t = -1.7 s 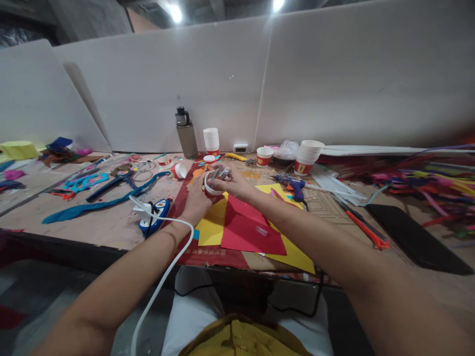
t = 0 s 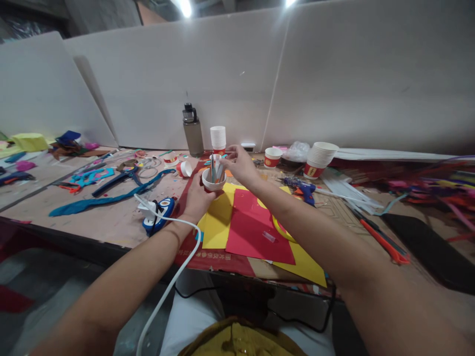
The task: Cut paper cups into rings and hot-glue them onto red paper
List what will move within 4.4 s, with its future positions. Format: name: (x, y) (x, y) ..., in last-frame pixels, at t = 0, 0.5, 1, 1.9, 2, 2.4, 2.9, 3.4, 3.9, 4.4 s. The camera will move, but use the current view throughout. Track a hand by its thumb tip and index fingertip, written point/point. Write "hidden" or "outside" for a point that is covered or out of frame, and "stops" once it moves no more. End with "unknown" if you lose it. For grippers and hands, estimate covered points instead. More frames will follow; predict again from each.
paper cup holding silver sticks: (213, 182) (210, 181) (179, 174) (180, 175) (179, 174) (176, 170) (189, 173) (189, 172) (191, 173) (193, 174)
left hand: (223, 191)/(210, 171) (219, 188)/(206, 172) (193, 179)/(173, 169) (194, 181)/(172, 170) (194, 181)/(172, 170) (190, 173)/(170, 165) (200, 177)/(183, 169) (201, 178)/(185, 172) unknown
right hand: (221, 157)/(227, 150) (211, 182)/(212, 179) (248, 172)/(246, 169) (278, 190)/(274, 190) (278, 190)/(274, 190) (275, 193)/(271, 193) (271, 199)/(268, 199) stops

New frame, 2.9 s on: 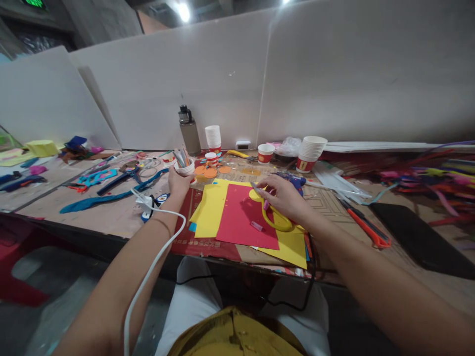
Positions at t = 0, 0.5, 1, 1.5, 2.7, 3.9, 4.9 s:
paper cup holding silver sticks: (185, 170) (185, 170) (187, 171) (188, 171) (193, 174) stops
right hand: (258, 190)/(256, 191) (258, 191)/(255, 191) (259, 192)/(255, 191) (258, 192)/(256, 192) (259, 194)/(256, 193) (315, 145)/(311, 146) (321, 142)/(318, 143)

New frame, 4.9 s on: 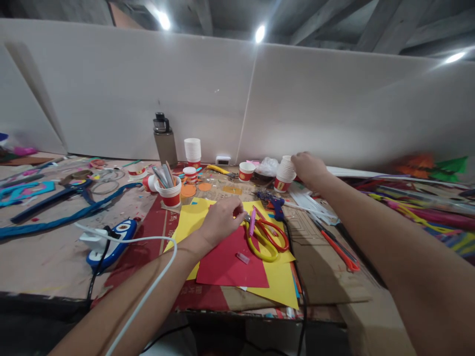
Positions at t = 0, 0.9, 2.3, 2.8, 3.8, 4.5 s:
red and white paper cup: (289, 163) (237, 192) (245, 226) (237, 227) stops
pink pen: (252, 222) (252, 222) (245, 214) (227, 189) (252, 200) (250, 200)
clear pen cap: (243, 258) (243, 258) (243, 258) (243, 258) (270, 191) (266, 194)
left hand: (242, 213)/(241, 215) (237, 192)/(234, 189) (253, 217)/(252, 208) (222, 184)/(219, 185) (244, 199)/(239, 198) (244, 203)/(241, 198)
right hand: (297, 166)/(294, 166) (253, 186)/(248, 180) (249, 212)/(243, 206) (239, 250)/(243, 248) (274, 190)/(272, 187) (268, 194)/(266, 190)

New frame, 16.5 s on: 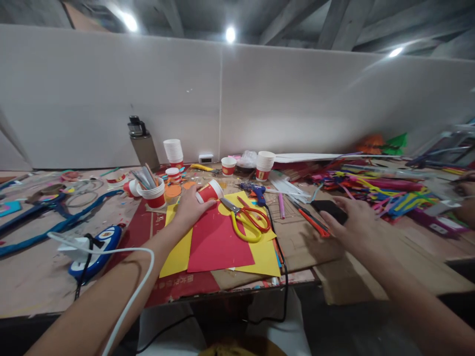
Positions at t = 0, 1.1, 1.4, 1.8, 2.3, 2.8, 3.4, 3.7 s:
red and white paper cup: (209, 192) (197, 178) (198, 177) (195, 174) (190, 172) (187, 169) (191, 170) (191, 169)
scissors with red and yellow handles: (242, 216) (253, 171) (238, 193) (234, 197) (232, 201) stops
left hand: (213, 200)/(203, 187) (192, 176)/(190, 181) (190, 175)/(199, 182) (192, 175)/(192, 179) (185, 171)/(185, 175) (185, 172)/(181, 172) (192, 175)/(183, 169) (192, 174)/(184, 168)
right hand: (321, 209)/(330, 200) (241, 191)/(243, 166) (228, 201)/(225, 183) (224, 200)/(223, 196) (223, 203)/(223, 200) (222, 207)/(226, 209) stops

